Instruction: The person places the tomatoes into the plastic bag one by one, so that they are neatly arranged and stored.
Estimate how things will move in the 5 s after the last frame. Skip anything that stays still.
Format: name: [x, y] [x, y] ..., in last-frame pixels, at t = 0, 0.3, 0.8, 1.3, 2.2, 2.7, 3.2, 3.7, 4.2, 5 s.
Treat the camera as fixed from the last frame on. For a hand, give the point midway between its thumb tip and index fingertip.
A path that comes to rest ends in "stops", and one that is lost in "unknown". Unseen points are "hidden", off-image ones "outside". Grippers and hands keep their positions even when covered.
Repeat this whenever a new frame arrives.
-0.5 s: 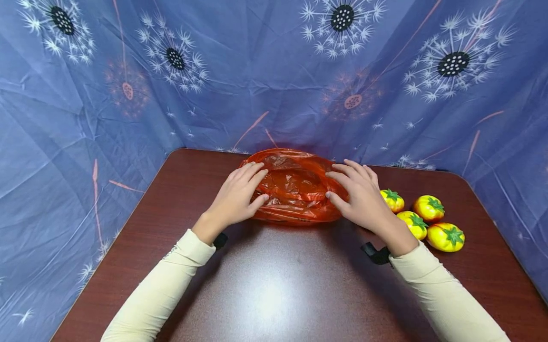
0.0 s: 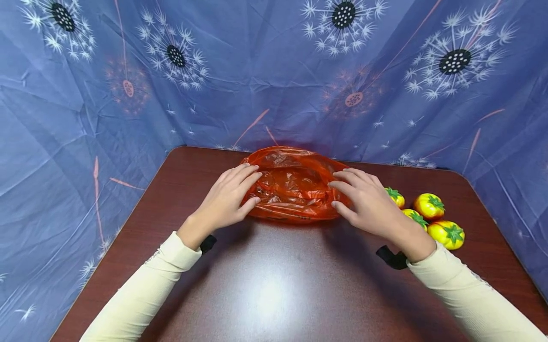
red plastic bag: [295, 184] [295, 184] [295, 184] [294, 185] [296, 189] [298, 190] [291, 200] [290, 196] [292, 193] [288, 200]
left hand: [265, 185] [275, 177] [278, 171] [277, 177] [268, 186] [270, 186] [262, 192] [270, 181] [266, 184] [257, 194]
right hand: [335, 195] [332, 196] [321, 184] [319, 186] unknown

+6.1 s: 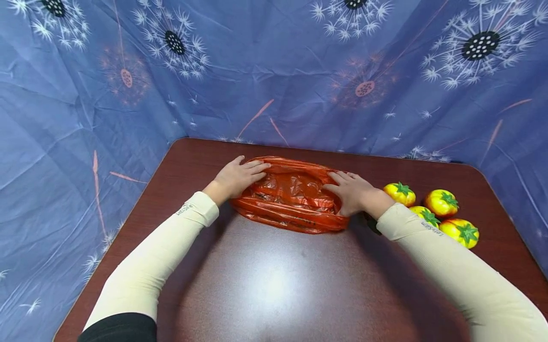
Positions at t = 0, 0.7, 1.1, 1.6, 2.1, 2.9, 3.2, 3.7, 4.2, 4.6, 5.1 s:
red plastic bag: [292, 195] [293, 193] [296, 197] [299, 204] [302, 203] [295, 201] [295, 199] [296, 197] [297, 195] stops
left hand: [260, 180] [275, 182] [261, 186] [268, 194] [272, 196] [266, 192] [266, 188] [265, 186] [255, 185] [255, 196] [258, 198]
right hand: [334, 200] [331, 200] [340, 206] [340, 207] [342, 208] [338, 207] [338, 203] [339, 202] [352, 194] [384, 201] [390, 205]

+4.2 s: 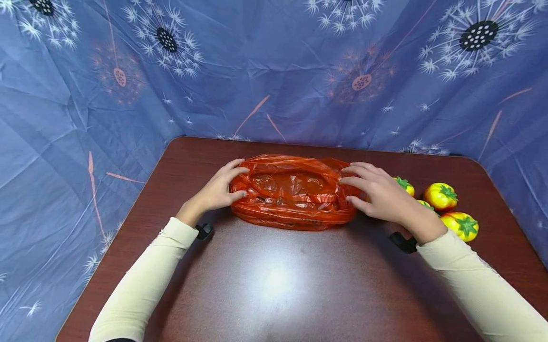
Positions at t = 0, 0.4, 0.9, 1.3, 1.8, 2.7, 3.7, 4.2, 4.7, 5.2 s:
yellow-red tomato with green stem: hidden [380, 204] [380, 204] [380, 204] [380, 204] [380, 205] [375, 208] [374, 209] [381, 198] [382, 180]
left hand: [252, 182] [253, 194] [255, 196] [256, 192] [254, 192] [253, 188] stops
right hand: [350, 190] [382, 197] [388, 200] [395, 202] [388, 205] [380, 208] [375, 210] [375, 211] [382, 204] [385, 187]

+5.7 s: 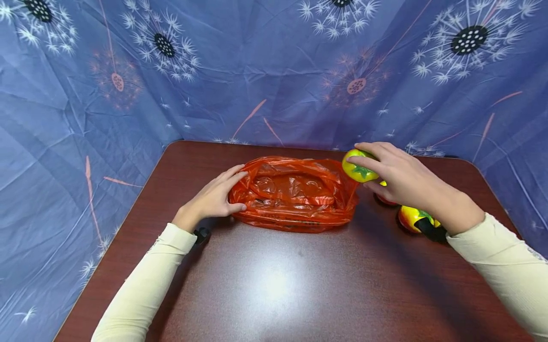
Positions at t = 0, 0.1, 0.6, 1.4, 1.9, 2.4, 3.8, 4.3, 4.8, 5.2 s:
yellow-red tomato with green stem: [360, 165] [355, 163] [322, 160] [283, 169] [281, 177] [278, 180] stops
right hand: [362, 174] [357, 172] [324, 168] [284, 176] [282, 183] [279, 185] [278, 189] [281, 185] [289, 182] [318, 179]

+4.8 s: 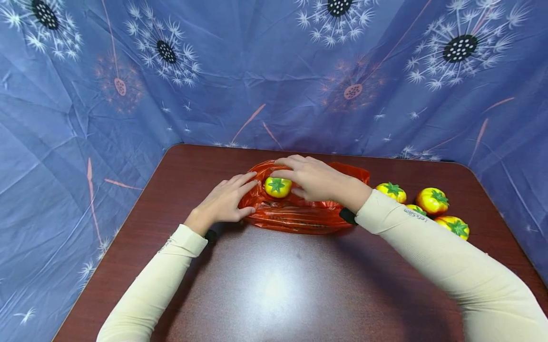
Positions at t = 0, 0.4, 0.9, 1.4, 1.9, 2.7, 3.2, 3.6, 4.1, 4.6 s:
yellow-red tomato with green stem: [390, 195] [390, 195] [390, 195] [390, 195] [389, 195] [385, 193] [387, 187] [391, 178] [389, 172] [385, 169]
right hand: [287, 184] [315, 182] [365, 172] [386, 181] [393, 192] [385, 194] [388, 187] [389, 179] [387, 173] [382, 172]

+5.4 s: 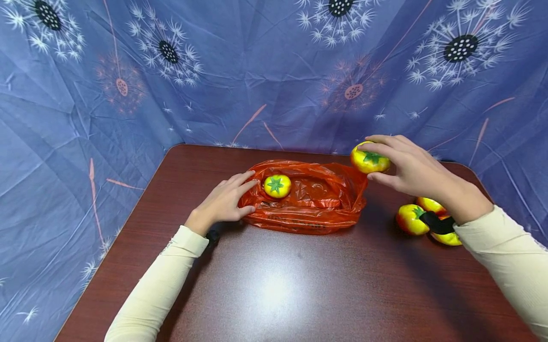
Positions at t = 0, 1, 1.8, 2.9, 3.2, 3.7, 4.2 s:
yellow-red tomato with green stem: [370, 158] [314, 165] [301, 173] [307, 179] [307, 181] [306, 184] [305, 187]
right hand: [370, 163] [313, 174] [301, 180] [307, 185] stops

